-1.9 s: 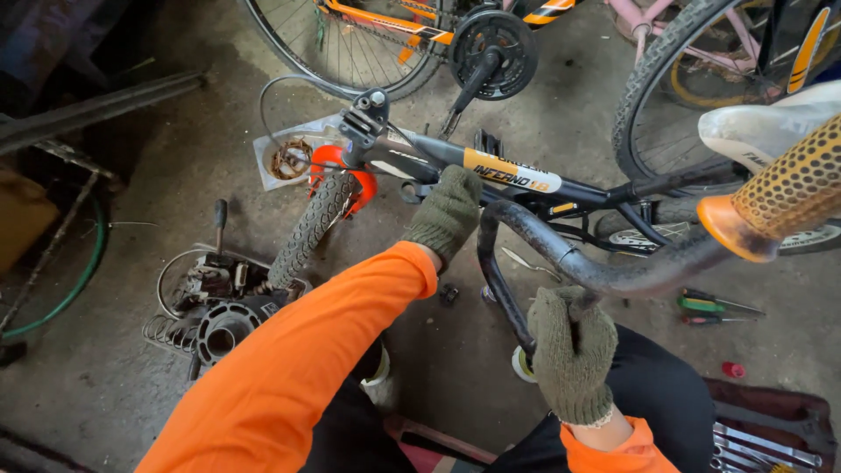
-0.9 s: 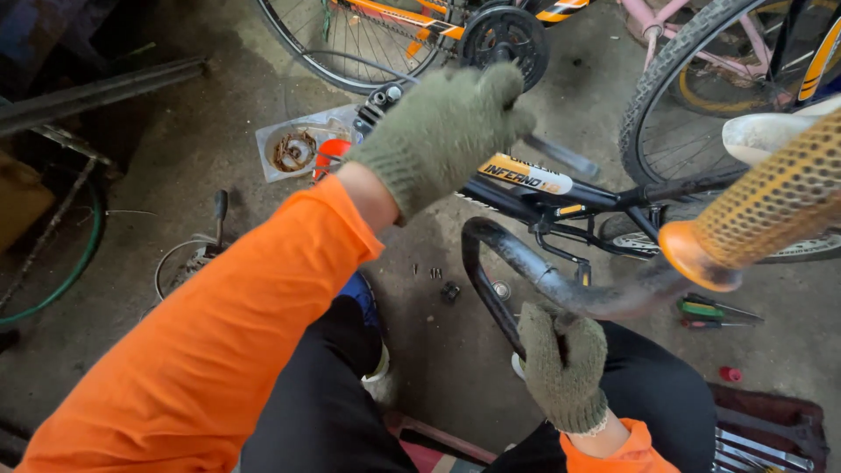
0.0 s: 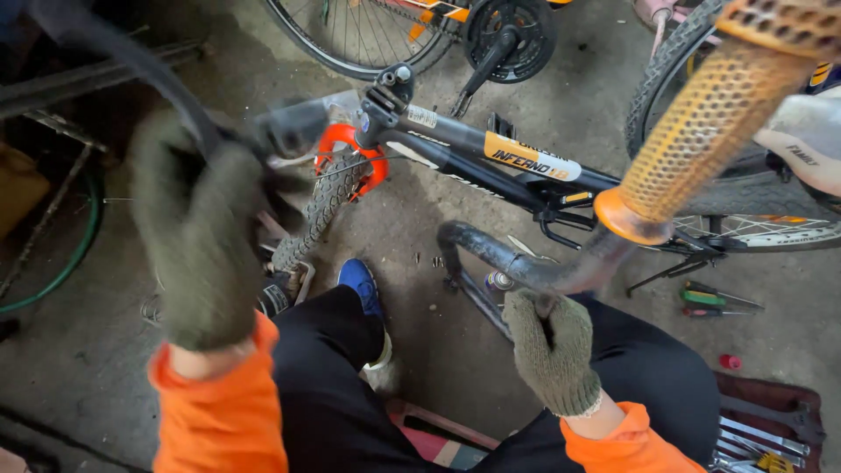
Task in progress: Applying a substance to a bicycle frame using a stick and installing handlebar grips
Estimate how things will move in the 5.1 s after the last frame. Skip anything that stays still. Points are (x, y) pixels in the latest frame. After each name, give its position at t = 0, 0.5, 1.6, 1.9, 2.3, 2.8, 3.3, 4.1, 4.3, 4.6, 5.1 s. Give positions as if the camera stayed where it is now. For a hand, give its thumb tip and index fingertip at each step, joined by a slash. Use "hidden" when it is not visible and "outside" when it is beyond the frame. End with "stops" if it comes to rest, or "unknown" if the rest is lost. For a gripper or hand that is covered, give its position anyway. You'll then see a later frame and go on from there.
black handlebar with orange grip: (519, 267) (464, 288) (415, 262) (394, 253) (391, 245) (417, 250) (441, 267) (448, 274) (450, 274) (446, 270) (442, 273)
black brake lever with cable: (239, 147) (384, 220) (365, 225) (359, 235) (366, 238) (395, 241) (426, 257) (439, 266) (443, 264) (435, 265) (430, 268)
left hand: (248, 153)/(234, 122) (391, 248)/(383, 231) (385, 237)/(409, 213) (408, 282)/(393, 223) (402, 272)/(377, 247) (423, 268)/(417, 225) (445, 289)/(445, 241) (451, 294)/(455, 257) (442, 293)/(453, 258) (436, 279)/(439, 254) (441, 289)/(427, 269)
right hand: (516, 303)/(510, 304) (463, 318)/(479, 336) (422, 316)/(427, 309) (408, 309)/(410, 299) (378, 297)/(383, 281) (429, 264)/(430, 253) (459, 275)/(458, 266) (465, 281)/(464, 275) stops

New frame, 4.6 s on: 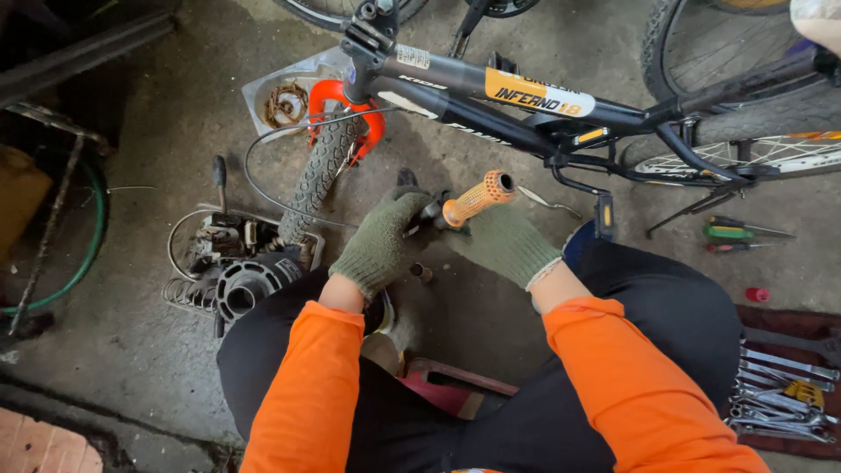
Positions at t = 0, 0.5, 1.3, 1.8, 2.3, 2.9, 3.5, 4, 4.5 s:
left hand: (431, 227)/(432, 200) (438, 237)/(420, 218) (429, 236)/(423, 225) (435, 232)/(430, 209) (445, 231)/(435, 203) (445, 224)/(432, 196) (450, 223)/(434, 196) (448, 229)/(432, 202) (455, 235)/(441, 212)
right hand: (474, 230)/(471, 226) (470, 228)/(466, 224) (471, 217)/(467, 216) (472, 210)/(470, 210) (520, 226)/(522, 231) (454, 234)/(458, 207) (448, 232)/(457, 212) (445, 233)/(452, 214) (443, 241)/(449, 223)

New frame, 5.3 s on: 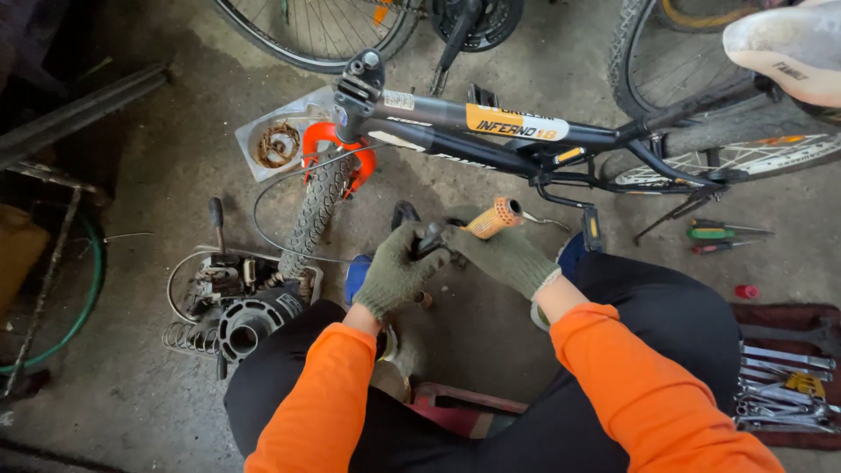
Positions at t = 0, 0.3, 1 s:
left hand: (432, 251)/(430, 242) (448, 253)/(428, 245) (446, 265)/(421, 219)
right hand: (453, 244)/(446, 226) (463, 233)/(451, 225) (440, 227)/(439, 238)

